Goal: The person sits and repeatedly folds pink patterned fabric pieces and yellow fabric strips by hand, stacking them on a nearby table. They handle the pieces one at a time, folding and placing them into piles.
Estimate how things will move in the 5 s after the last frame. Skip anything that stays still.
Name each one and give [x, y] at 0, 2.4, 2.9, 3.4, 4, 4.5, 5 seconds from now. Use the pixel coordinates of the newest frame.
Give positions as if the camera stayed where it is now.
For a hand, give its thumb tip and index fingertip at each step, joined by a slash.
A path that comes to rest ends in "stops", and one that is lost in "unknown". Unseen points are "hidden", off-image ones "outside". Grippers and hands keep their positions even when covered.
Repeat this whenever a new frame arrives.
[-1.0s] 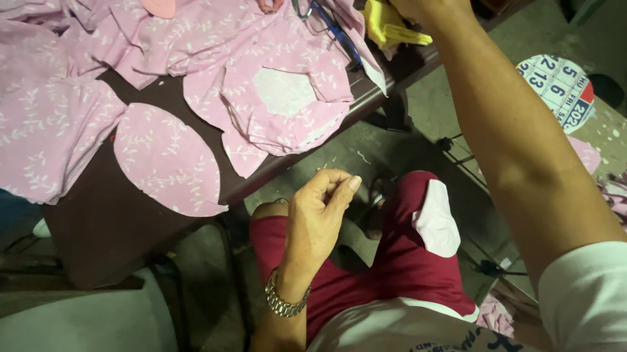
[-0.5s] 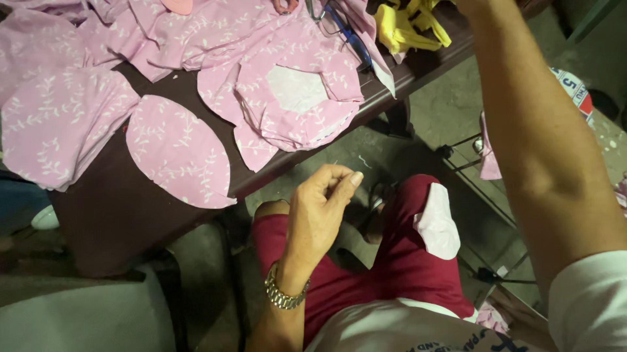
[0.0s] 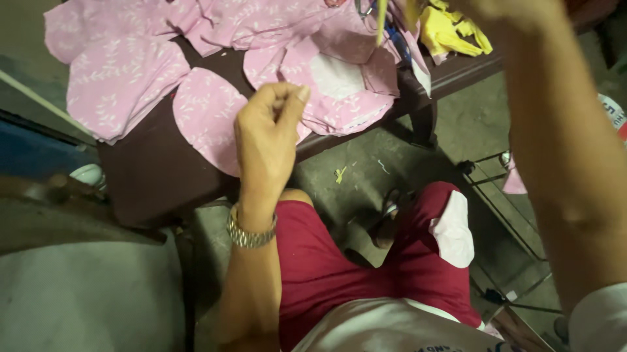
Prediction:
bunch of yellow fabric strips: [394, 14] [368, 30] [351, 57] [348, 60] [337, 60] [319, 61] [318, 60]
left hand: [304, 93]/[302, 96] [357, 33]/[341, 2] [325, 45]/[318, 39] [340, 67]/[334, 67] [325, 73]/[325, 90] [314, 72]/[316, 92] [315, 70]/[319, 86]

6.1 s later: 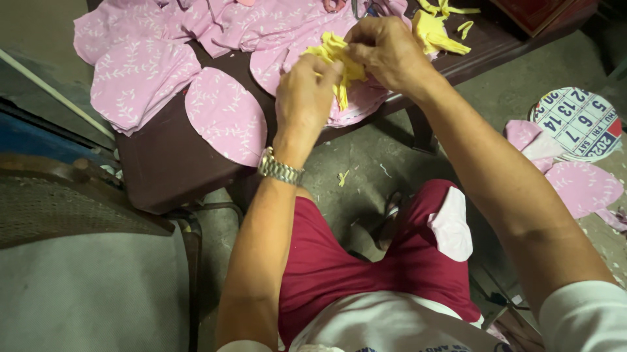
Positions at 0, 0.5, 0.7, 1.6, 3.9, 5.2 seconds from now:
small bunch of yellow fabric strips: [443, 8] [443, 8] [443, 8] [443, 8] outside hidden
left hand: [335, 67]/[324, 73] [325, 75]/[319, 79] [303, 72]/[302, 77] [320, 82]/[307, 81] [316, 66]/[312, 69] [335, 82]/[331, 79]
right hand: [348, 47]/[348, 46] [353, 30]/[356, 30] [344, 49]/[344, 41] [360, 44]/[363, 39] outside/[392, 3] [453, 20]/[444, 19]

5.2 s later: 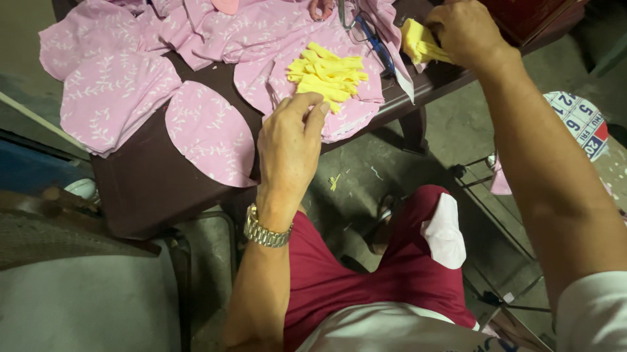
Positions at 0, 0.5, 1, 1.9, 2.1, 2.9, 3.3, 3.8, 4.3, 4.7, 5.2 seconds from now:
bunch of yellow fabric strips: [326, 74] [326, 74] [326, 74] [298, 68] [302, 75] [338, 83] stops
fringed yellow fabric piece: [419, 43] hidden hidden [433, 46] stops
left hand: [324, 104]/[319, 99] [308, 114]/[303, 108] [291, 112]/[286, 106] [300, 84]/[296, 73] [294, 88]/[289, 73] [398, 177]/[395, 172] [449, 199]/[445, 195] [468, 226]/[450, 205] [472, 209]/[463, 200] [505, 191]/[498, 180] [522, 164]/[523, 161]

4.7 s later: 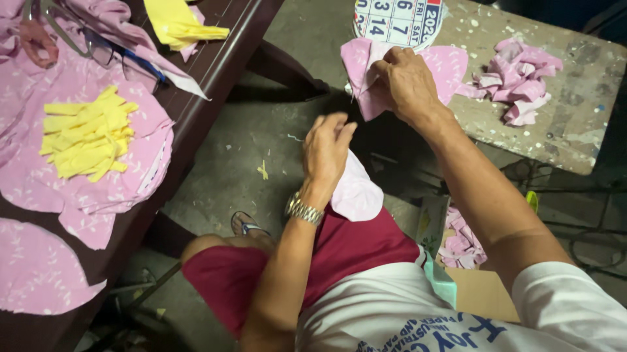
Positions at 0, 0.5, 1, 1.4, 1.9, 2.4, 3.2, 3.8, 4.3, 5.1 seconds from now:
pink patterned fabric petal: [366, 70] [372, 65] [375, 71] [374, 76] [402, 70] [402, 92] [307, 137] [247, 193] [224, 225] [87, 153]
left hand: [353, 124]/[344, 116] [370, 80]/[369, 77] [373, 72]/[373, 71] [370, 75]/[372, 78] [352, 85]/[347, 80] [383, 62]/[388, 79] [302, 123]/[299, 103] [236, 198]/[218, 170] [196, 226]/[194, 216] outside
right hand: [382, 88]/[375, 74] [394, 94]/[396, 87] [381, 71]/[381, 71] [383, 73]/[383, 76] [440, 56]/[434, 54] [432, 68]/[417, 62] [326, 114]/[318, 113] [253, 183]/[247, 180] [220, 227]/[206, 209] [94, 107]/[99, 99]

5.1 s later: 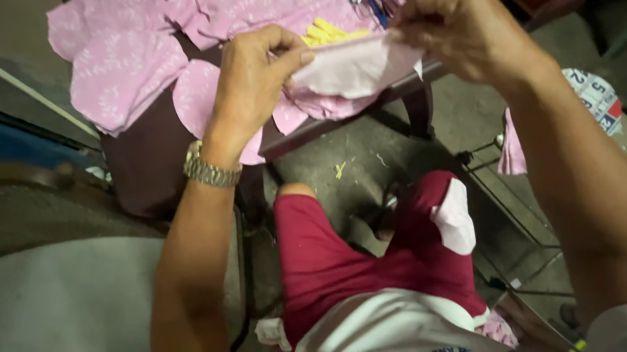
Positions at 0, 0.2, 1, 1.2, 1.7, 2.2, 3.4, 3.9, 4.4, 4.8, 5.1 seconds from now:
pink patterned fabric petal: [355, 66] [345, 9] [330, 24] [331, 34] [330, 37] [347, 42] [362, 35] [375, 50] stops
left hand: [307, 54]/[303, 54] outside/[292, 2] [297, 42]/[293, 40] [295, 56]/[296, 51] [290, 64]/[293, 61] [371, 51]/[333, 8] [388, 77]/[353, 23] [483, 136]/[481, 94] [538, 192]/[538, 163] [546, 204]/[539, 189] [553, 202]/[545, 191]
right hand: [400, 40]/[400, 37] outside [371, 36]/[370, 25] [377, 53]/[372, 41] [379, 56]/[373, 45] [349, 51]/[339, 11] [370, 70]/[375, 24] [467, 123]/[477, 93] [552, 183]/[558, 168] [554, 192]/[561, 191] [554, 190]/[561, 189]

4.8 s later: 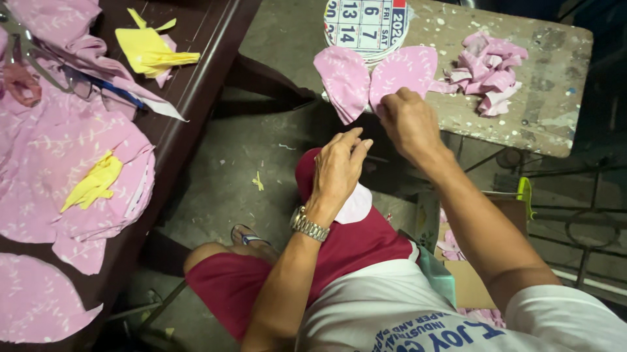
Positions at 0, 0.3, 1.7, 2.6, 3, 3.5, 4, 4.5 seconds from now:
pink patterned fabric petal: [405, 73] [405, 73] [404, 77] [457, 38] [468, 34] [394, 65] [323, 140] [282, 158]
left hand: [368, 142]/[360, 128] [377, 132]/[370, 122] [392, 101]/[392, 106] [395, 111]/[395, 91] [432, 95]/[410, 57] [375, 79]/[382, 76] [324, 113]/[331, 119] [276, 144]/[276, 144]
right hand: [383, 113]/[388, 108] [384, 109]/[389, 104] [401, 101]/[403, 104] [486, 34]/[478, 32] [498, 23]/[490, 17] [427, 43]/[409, 46] [343, 119]/[328, 78] [289, 132]/[280, 124]

